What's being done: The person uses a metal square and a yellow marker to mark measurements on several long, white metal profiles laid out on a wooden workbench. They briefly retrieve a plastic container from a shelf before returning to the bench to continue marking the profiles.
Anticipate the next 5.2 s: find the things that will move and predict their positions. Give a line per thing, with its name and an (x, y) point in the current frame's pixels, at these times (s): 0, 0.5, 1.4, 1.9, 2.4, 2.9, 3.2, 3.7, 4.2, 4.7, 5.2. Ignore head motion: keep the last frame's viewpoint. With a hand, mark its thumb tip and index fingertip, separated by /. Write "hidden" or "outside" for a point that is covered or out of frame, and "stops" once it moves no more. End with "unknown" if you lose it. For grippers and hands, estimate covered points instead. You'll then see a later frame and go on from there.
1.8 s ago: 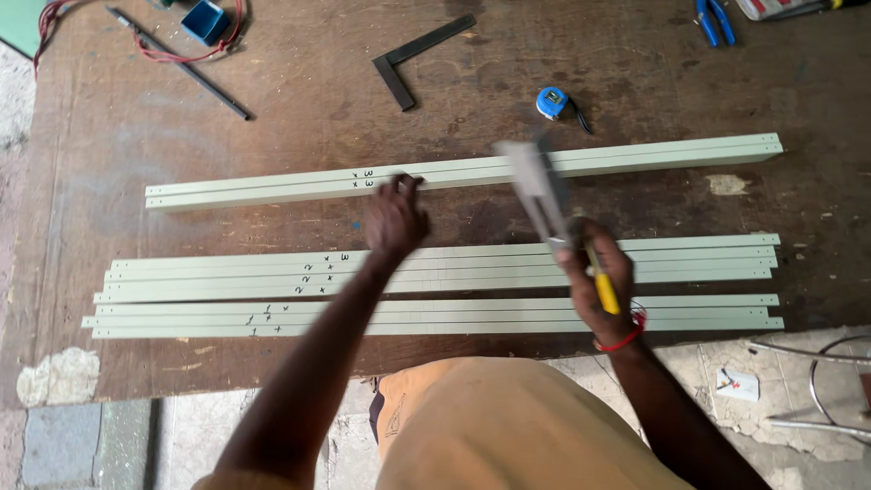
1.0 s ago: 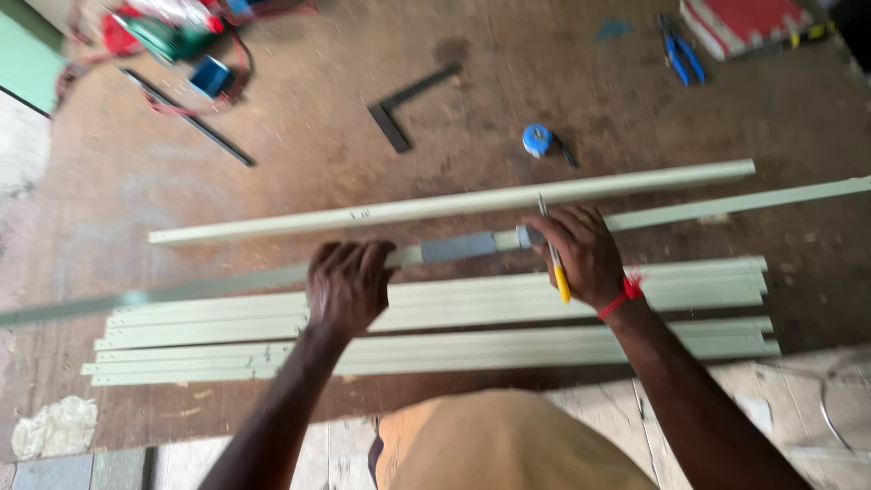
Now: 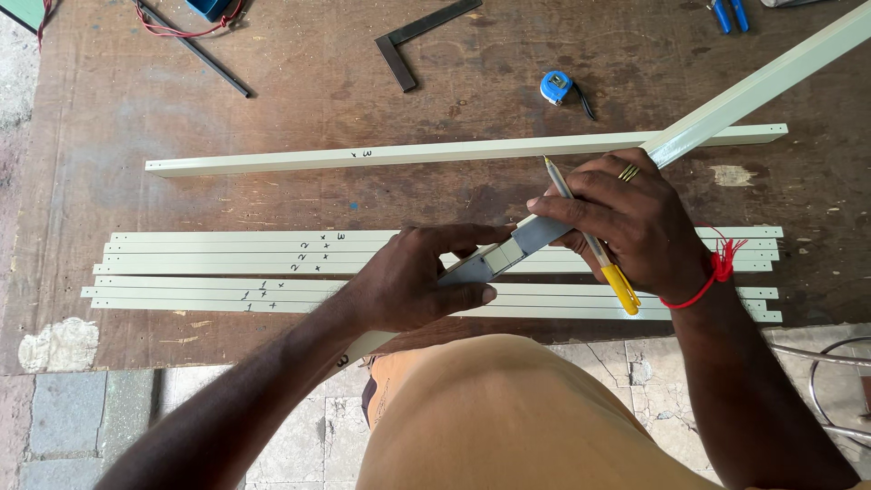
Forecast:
grey metal marking template: (514, 250) (535, 251) (537, 263) (534, 255) (537, 254) (537, 256) (513, 257) (517, 256) (519, 268) (516, 273) (516, 283)
pen with yellow cap: (595, 241) (703, 303) (611, 363) (629, 332) (623, 327) (619, 330) (636, 323) (605, 335) (633, 294) (600, 336) (623, 319)
long white metal profile: (531, 240) (536, 243) (538, 254) (534, 247) (537, 247) (537, 249) (520, 250) (523, 249) (524, 261) (522, 266) (522, 276)
left hand: (495, 298)/(507, 233) (516, 310)/(522, 242) (511, 329)/(515, 258) (512, 322)/(512, 249) (514, 320)/(517, 247) (514, 326)/(516, 254) (501, 289)/(516, 245) (486, 270)/(515, 248) (491, 283)/(518, 255) (492, 285)/(520, 263) (486, 291)/(521, 271)
right hand: (546, 245)/(533, 204) (609, 268)/(575, 247) (547, 292)/(548, 293) (558, 289)/(550, 285) (551, 304)/(543, 303) (551, 304)/(542, 303) (568, 293)/(561, 287) (531, 311)/(536, 314) (573, 264)/(569, 259) (549, 315)/(546, 317) (573, 282)/(568, 281)

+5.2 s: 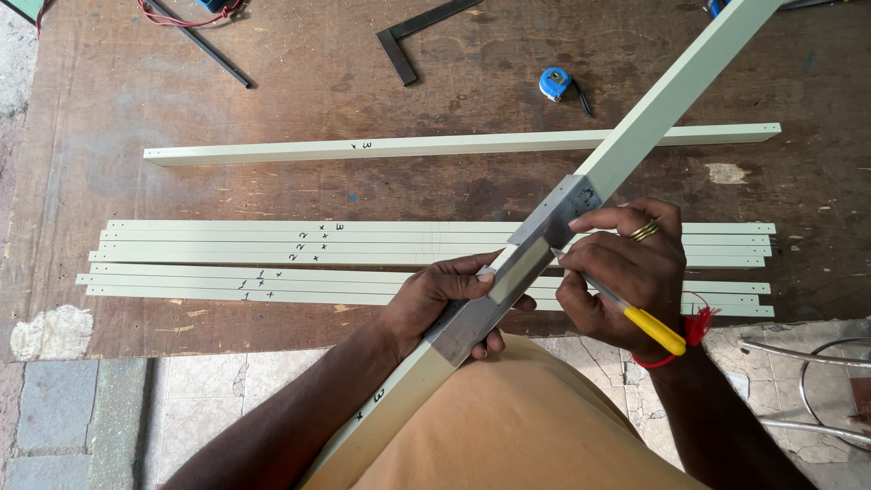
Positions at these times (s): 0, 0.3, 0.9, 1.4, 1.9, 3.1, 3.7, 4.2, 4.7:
grey metal marking template: (514, 269) (519, 268) (516, 270) (513, 269) (510, 269) (345, 225) (455, 198) (448, 141) (447, 233)
pen with yellow cap: (619, 302) (612, 315) (615, 309) (628, 287) (647, 286) (532, 224) (499, 211) (480, 142) (496, 241)
long white metal profile: (520, 263) (524, 262) (521, 263) (517, 263) (515, 263) (440, 216) (429, 213) stops
long white metal profile: (463, 143) (463, 143) (463, 143) (463, 143) (463, 143) (463, 143) (463, 143) (454, 142) (457, 223)
left hand: (485, 276)/(519, 258) (489, 272)/(522, 259) (490, 279)/(519, 261) (485, 276)/(522, 259) (491, 285)/(516, 252) (338, 272)/(324, 258) (397, 256)/(371, 208) (316, 325)/(288, 292) (427, 271)/(441, 212)
right hand: (570, 267)/(566, 265) (549, 280)/(548, 284) (563, 279)/(557, 286) (565, 252)/(560, 251) (582, 247)/(574, 241) (508, 220)/(509, 205) (469, 207)/(468, 183) (458, 151)/(456, 129) (466, 222)/(451, 209)

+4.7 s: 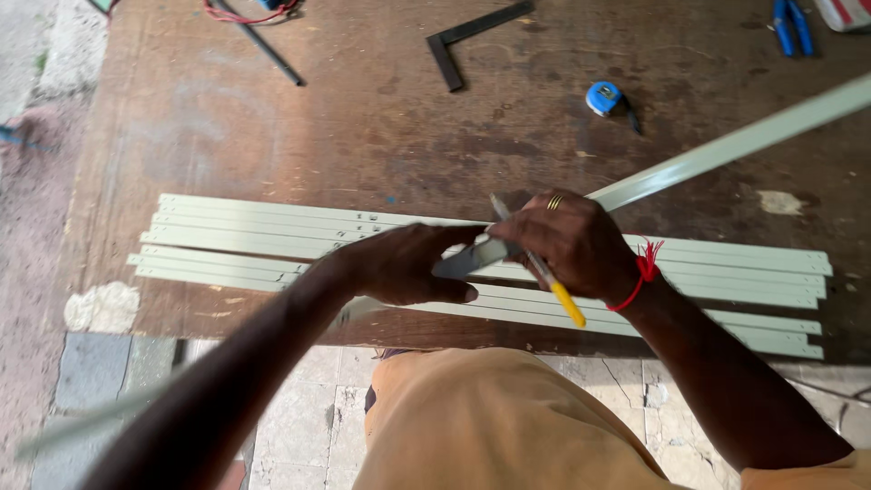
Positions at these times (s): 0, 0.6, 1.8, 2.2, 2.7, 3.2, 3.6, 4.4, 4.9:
grey metal marking template: (490, 250) (547, 280) (557, 270) (558, 274) (562, 280) (562, 283) (564, 280) (534, 275) (541, 259)
pen with yellow cap: (539, 263) (639, 267) (642, 353) (623, 379) (629, 385) (636, 373) (642, 370) (660, 342) (639, 344)
long white metal profile: (504, 244) (564, 274) (559, 262) (559, 267) (564, 275) (563, 278) (566, 274) (544, 270) (552, 254)
left hand: (468, 288)/(485, 229) (528, 332)/(544, 256) (522, 336)/(532, 263) (525, 339)/(532, 267) (525, 345)/(533, 275) (528, 347)/(536, 271) (530, 345)/(537, 270) (525, 313)/(537, 268) (511, 276)/(541, 257)
right hand: (509, 241)/(496, 227) (579, 287)/(575, 231) (576, 300)/(576, 291) (565, 307)/(572, 310) (571, 319)/(576, 322) (566, 334)/(562, 328) (572, 335)/(563, 333) (580, 316)/(580, 307) (564, 321)/(559, 317)

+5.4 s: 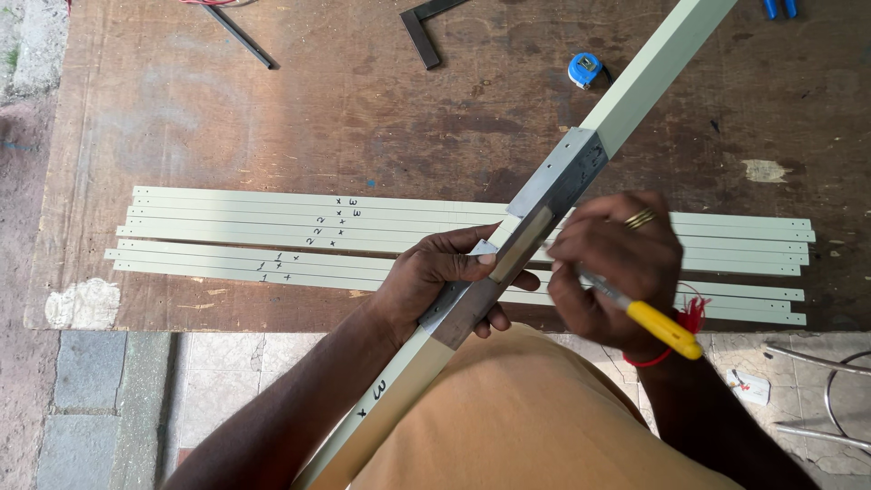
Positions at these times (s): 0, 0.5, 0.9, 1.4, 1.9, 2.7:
grey metal marking template: (514, 238) (510, 243) (514, 243) (520, 250) (524, 254) (523, 257)
pen with yellow cap: (622, 301) (604, 318) (644, 293) (627, 289) (610, 332) (609, 310)
long white metal profile: (520, 231) (516, 236) (520, 236) (525, 243) (529, 247) (528, 251)
left hand: (486, 259)/(519, 233) (485, 260)/(518, 241) (487, 264)/(518, 241) (490, 265)/(526, 245) (496, 262)/(527, 256) (494, 261)/(522, 257)
right hand: (558, 265)/(557, 264) (547, 285)/(545, 285) (565, 262)/(559, 265) (578, 242)/(573, 241) (536, 278)/(538, 284) (538, 302)/(537, 305)

